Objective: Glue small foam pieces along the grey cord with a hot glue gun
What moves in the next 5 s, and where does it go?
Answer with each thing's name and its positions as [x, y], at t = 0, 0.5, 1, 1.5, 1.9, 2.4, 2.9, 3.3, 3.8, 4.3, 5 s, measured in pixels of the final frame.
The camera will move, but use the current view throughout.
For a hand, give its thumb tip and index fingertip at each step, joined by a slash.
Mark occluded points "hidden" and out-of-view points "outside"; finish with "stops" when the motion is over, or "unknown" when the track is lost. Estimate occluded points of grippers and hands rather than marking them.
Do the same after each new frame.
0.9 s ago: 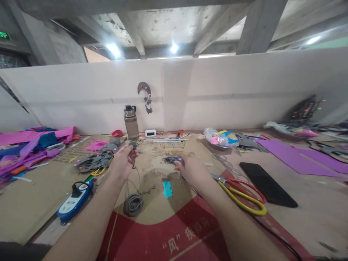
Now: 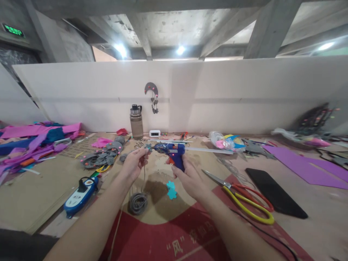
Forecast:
blue hot glue gun: [174, 150] [172, 152] [172, 152] [182, 147] [176, 160] [192, 164] stops
grey cord with small grey foam star: [148, 148] [150, 149] [150, 149] [147, 148] [152, 149] [161, 155] [163, 157] stops
left hand: [148, 150]/[148, 151] [152, 151]/[150, 155] [152, 151]/[150, 155] [149, 149]/[145, 153] [151, 153]/[151, 152] [161, 157]/[159, 157] [162, 159]/[161, 157] [164, 160]/[163, 158] [167, 163]/[166, 158] [163, 161]/[163, 161] [164, 161]/[163, 161]
right hand: [174, 165]/[172, 160] [175, 166]/[171, 163] [174, 165]/[171, 162] [181, 161]/[180, 157] [178, 156]/[180, 156] [165, 158]/[166, 159] [168, 156]/[168, 161] [168, 156]/[168, 163] [169, 156]/[169, 163] [168, 158]/[168, 165] [167, 161]/[168, 164]

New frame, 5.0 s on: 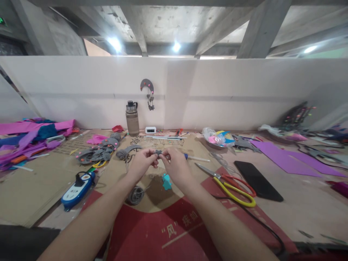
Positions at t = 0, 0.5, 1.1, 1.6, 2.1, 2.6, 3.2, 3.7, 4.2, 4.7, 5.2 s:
grey cord with small grey foam star: [159, 153] [161, 153] [167, 153] [164, 156] [162, 159] [165, 156] [161, 155] [161, 154] [162, 154] [163, 154] [165, 156]
left hand: [159, 155]/[158, 156] [162, 157]/[162, 156] [159, 158]/[160, 156] [165, 160]/[164, 160] [163, 161]/[161, 160] [165, 160]/[164, 158] [163, 157]/[158, 156] [162, 156]/[160, 155] [163, 155]/[160, 156] [165, 157]/[164, 155] [165, 160]/[167, 156]
right hand: [162, 155]/[163, 158] [164, 153]/[164, 155] [170, 150]/[170, 154] [167, 154]/[168, 159] [165, 156]/[166, 160] [167, 158]/[167, 161] [166, 157]/[166, 153] [165, 157]/[164, 160] [165, 155]/[168, 161] stops

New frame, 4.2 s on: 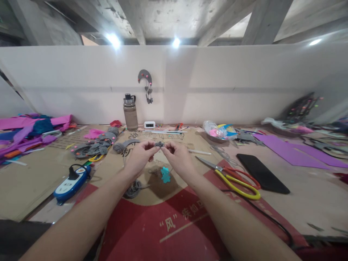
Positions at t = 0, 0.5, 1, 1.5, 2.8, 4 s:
left hand: [161, 147]/[158, 148] [162, 149]/[162, 147] [163, 152]/[165, 148] [159, 148]/[158, 149] [162, 148]/[161, 150] [154, 144]/[152, 145]
right hand: [163, 147]/[166, 153] [164, 146]/[167, 152] [166, 147]/[168, 152] [162, 151]/[162, 152] [165, 148]/[163, 149] [159, 154]/[156, 157]

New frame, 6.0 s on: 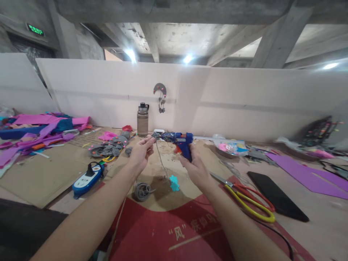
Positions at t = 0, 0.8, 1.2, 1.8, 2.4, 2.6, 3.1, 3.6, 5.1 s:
blue hot glue gun: [181, 139] [179, 141] [184, 139] [182, 159] hidden hidden hidden hidden hidden
grey cord with small grey foam star: [156, 136] [157, 136] [155, 137] [161, 141] [171, 149] [171, 150] [173, 151] stops
left hand: [155, 139]/[153, 139] [158, 140]/[156, 140] [155, 139]/[153, 139] [162, 144]/[159, 144] [172, 152]/[170, 148] [173, 153]/[172, 152] [174, 153]/[174, 152] [175, 153]/[174, 153] [173, 154]/[174, 157]
right hand: [180, 154]/[180, 144] [180, 155]/[177, 148] [183, 154]/[183, 145] [183, 156]/[187, 156] [176, 152]/[175, 153] stops

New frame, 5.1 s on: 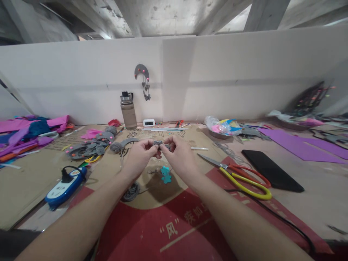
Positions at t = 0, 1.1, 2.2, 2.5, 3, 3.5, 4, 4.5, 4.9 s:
left hand: [159, 146]/[160, 149] [158, 142]/[158, 145] [146, 140]/[145, 144] [146, 142]/[141, 148] [156, 142]/[157, 144] [156, 144]/[155, 148] [159, 146]/[156, 150] [159, 149]/[157, 150] [160, 150]/[158, 150]
right hand: [163, 145]/[164, 145] [162, 146]/[161, 144] [165, 140]/[169, 146] [166, 142]/[169, 147] [165, 144]/[166, 149] [162, 148]/[162, 144] [162, 147]/[161, 148] [166, 145]/[164, 146] [162, 151]/[161, 153]

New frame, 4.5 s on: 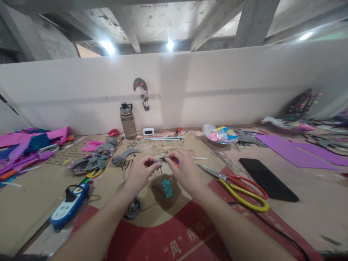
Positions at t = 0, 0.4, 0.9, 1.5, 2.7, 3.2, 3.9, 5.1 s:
right hand: [167, 159]/[166, 161] [164, 165]/[163, 167] [163, 162]/[163, 164] [164, 161]/[163, 163] [167, 163]/[165, 164] [163, 164]/[162, 167] [162, 165]/[162, 166] [162, 163]/[161, 165]

